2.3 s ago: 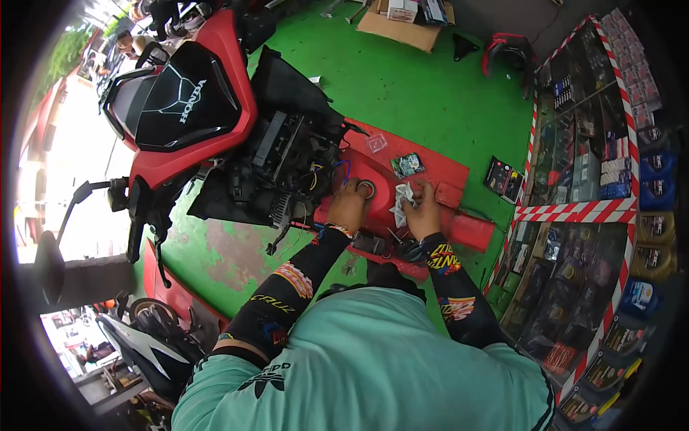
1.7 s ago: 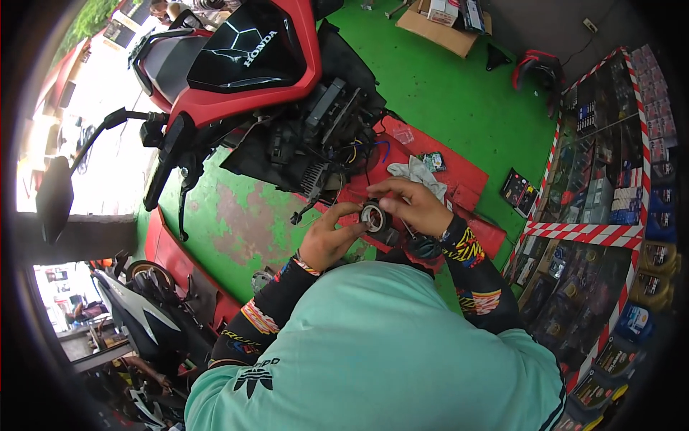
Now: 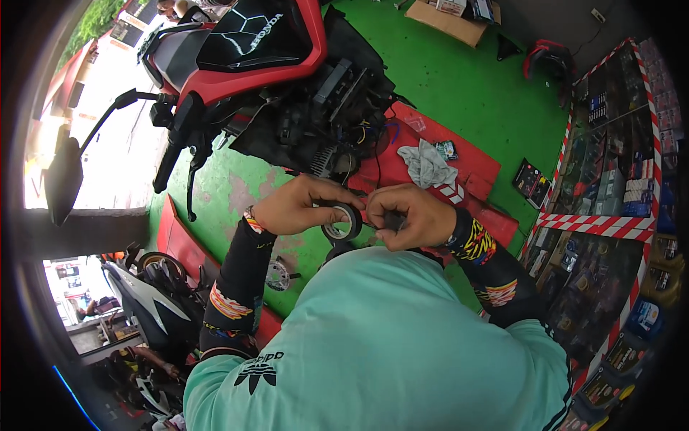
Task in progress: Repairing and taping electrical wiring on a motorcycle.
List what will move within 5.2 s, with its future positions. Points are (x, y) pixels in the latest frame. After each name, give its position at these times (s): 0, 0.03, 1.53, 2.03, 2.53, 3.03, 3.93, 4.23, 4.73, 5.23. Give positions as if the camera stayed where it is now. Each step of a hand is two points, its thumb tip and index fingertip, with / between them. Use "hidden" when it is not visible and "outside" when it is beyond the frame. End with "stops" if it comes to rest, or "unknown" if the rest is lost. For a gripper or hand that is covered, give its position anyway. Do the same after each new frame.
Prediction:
roll of black electrical tape: (341, 222) (341, 222) (323, 201) (318, 212) (318, 214) (301, 210) (291, 223) hidden hidden hidden
left hand: (343, 217)/(358, 204) (343, 217)/(359, 205) (316, 214)/(324, 177) (320, 230)/(315, 209) (325, 221)/(330, 204) (309, 218)/(312, 191) (305, 226)/(302, 224) (312, 215)/(309, 211) (307, 214)/(306, 204) (372, 277)/(358, 264)
right hand: (381, 237)/(383, 225) (382, 238)/(383, 226) (350, 190)/(337, 197) (341, 191)/(337, 196) (359, 199)/(361, 200) (369, 197)/(370, 200) (397, 181)/(394, 186) (392, 189)/(385, 185) (312, 224)/(301, 182) (391, 270)/(395, 264)

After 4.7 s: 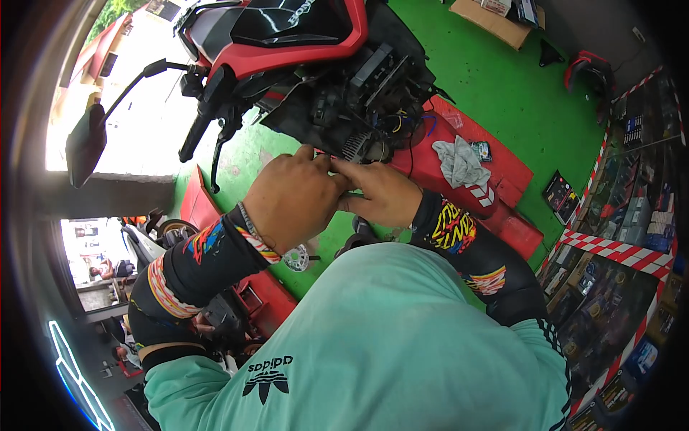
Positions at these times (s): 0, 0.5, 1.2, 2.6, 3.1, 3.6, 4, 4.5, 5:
left hand: (331, 198)/(331, 188) (389, 271)/(377, 256) (442, 163)/(441, 140) (398, 137)/(399, 130) (403, 133)/(398, 125) (399, 133)/(399, 121) (404, 135)/(404, 128) stops
right hand: (335, 209)/(329, 164) (410, 266)/(414, 261) (505, 247)/(494, 240) (409, 138)/(407, 132) (413, 141)/(408, 129) (408, 132)/(402, 124) (411, 129)/(411, 125) stops

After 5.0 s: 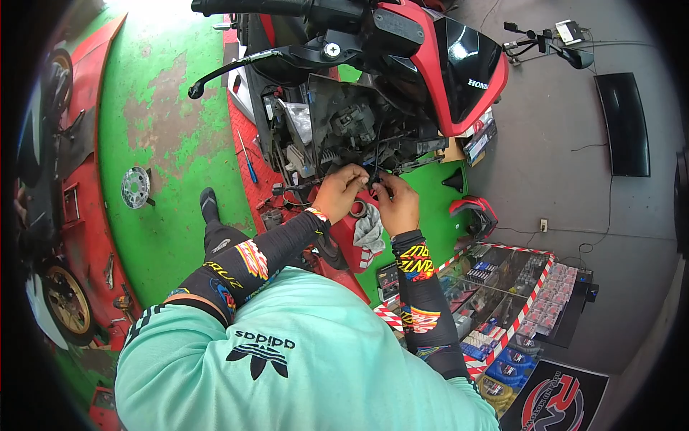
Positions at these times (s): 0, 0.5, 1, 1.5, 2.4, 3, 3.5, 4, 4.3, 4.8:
black wiring bundle: (372, 179) (372, 180) (372, 181) (367, 178) (355, 177) (357, 176) (360, 179) (353, 172) (352, 174) (355, 179)
left hand: (362, 181)/(364, 178) (366, 182)/(366, 179) (368, 189)/(367, 182) (359, 182)/(360, 178) (345, 176)/(345, 172) (352, 179)/(354, 166) (345, 186)/(336, 180) (339, 186)/(330, 184) (347, 184)/(339, 180) (349, 186)/(345, 179)
right hand: (378, 186)/(380, 182) (377, 186)/(380, 183) (379, 186)/(380, 182) (376, 181)/(378, 179) (354, 187)/(359, 180) (356, 182)/(361, 176) (361, 184)/(366, 180) (351, 176)/(355, 175) (350, 179)/(359, 175) (346, 187)/(359, 180)

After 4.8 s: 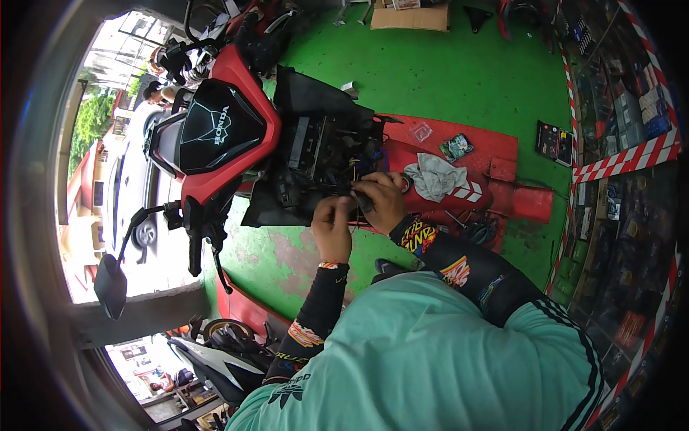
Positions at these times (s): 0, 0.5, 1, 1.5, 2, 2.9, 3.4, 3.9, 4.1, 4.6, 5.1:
left hand: (351, 203)/(347, 201) (350, 190)/(350, 191) (346, 188)/(345, 193) (346, 191)/(342, 187) (344, 193)/(340, 182) (352, 197)/(350, 200) (349, 202)/(351, 204) (340, 209)/(344, 209) (338, 214)/(342, 216) (337, 208)/(339, 205) (340, 199)/(342, 194)
right hand: (360, 199)/(356, 187) (363, 185)/(356, 176) (354, 180)/(362, 181) (355, 197)/(351, 184) (356, 191)/(354, 183) (356, 189)/(355, 183) (353, 188)/(351, 183) (354, 184)/(357, 179) (354, 185)/(357, 179) (352, 190)/(355, 184) (354, 193)/(357, 185)

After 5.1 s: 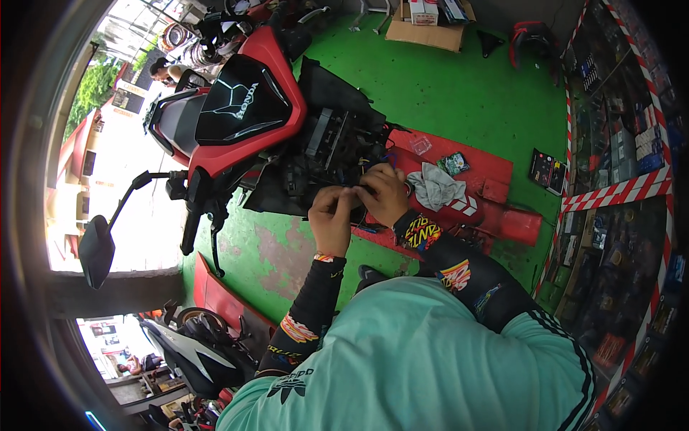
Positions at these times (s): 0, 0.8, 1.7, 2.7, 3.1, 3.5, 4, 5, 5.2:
left hand: (346, 195)/(347, 191) (360, 188)/(358, 188) (350, 187)/(350, 184) (355, 194)/(354, 190) (355, 189)/(350, 186) (356, 188)/(354, 188) (349, 188)/(349, 184) stops
right hand: (359, 192)/(362, 185) (357, 177)/(362, 176) (358, 185)/(357, 178) (360, 190)/(359, 182) (359, 184)/(362, 181) (355, 180)/(358, 178) (357, 189)/(355, 178) stops

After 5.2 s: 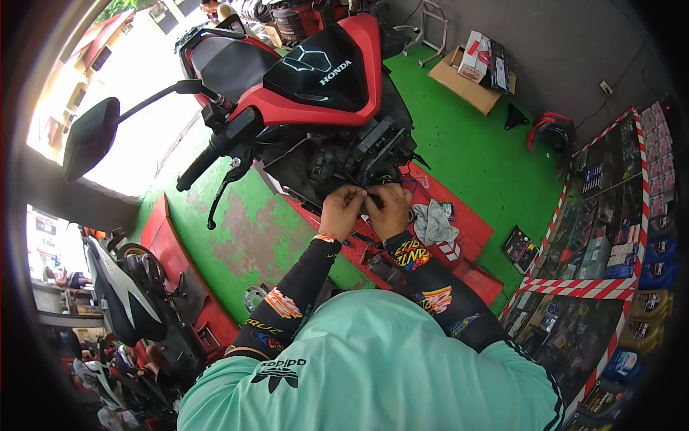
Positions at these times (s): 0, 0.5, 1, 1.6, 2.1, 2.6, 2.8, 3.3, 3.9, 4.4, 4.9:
left hand: (362, 195)/(363, 196) (360, 195)/(360, 193) (362, 192)/(361, 191) (359, 187)/(357, 186) (357, 184)/(356, 186) (358, 185)/(356, 185) (362, 187)/(356, 187) (354, 175)/(351, 171) (356, 180)/(347, 173) (358, 178)/(346, 183) (363, 178)/(352, 181)
right hand: (367, 197)/(370, 192) (369, 193)/(370, 191) (368, 196)/(370, 189) (365, 193)/(365, 186) (364, 189)/(361, 189) (368, 196)/(369, 190) (367, 197)/(370, 187) (367, 199)/(385, 185) (365, 186)/(367, 185) stops

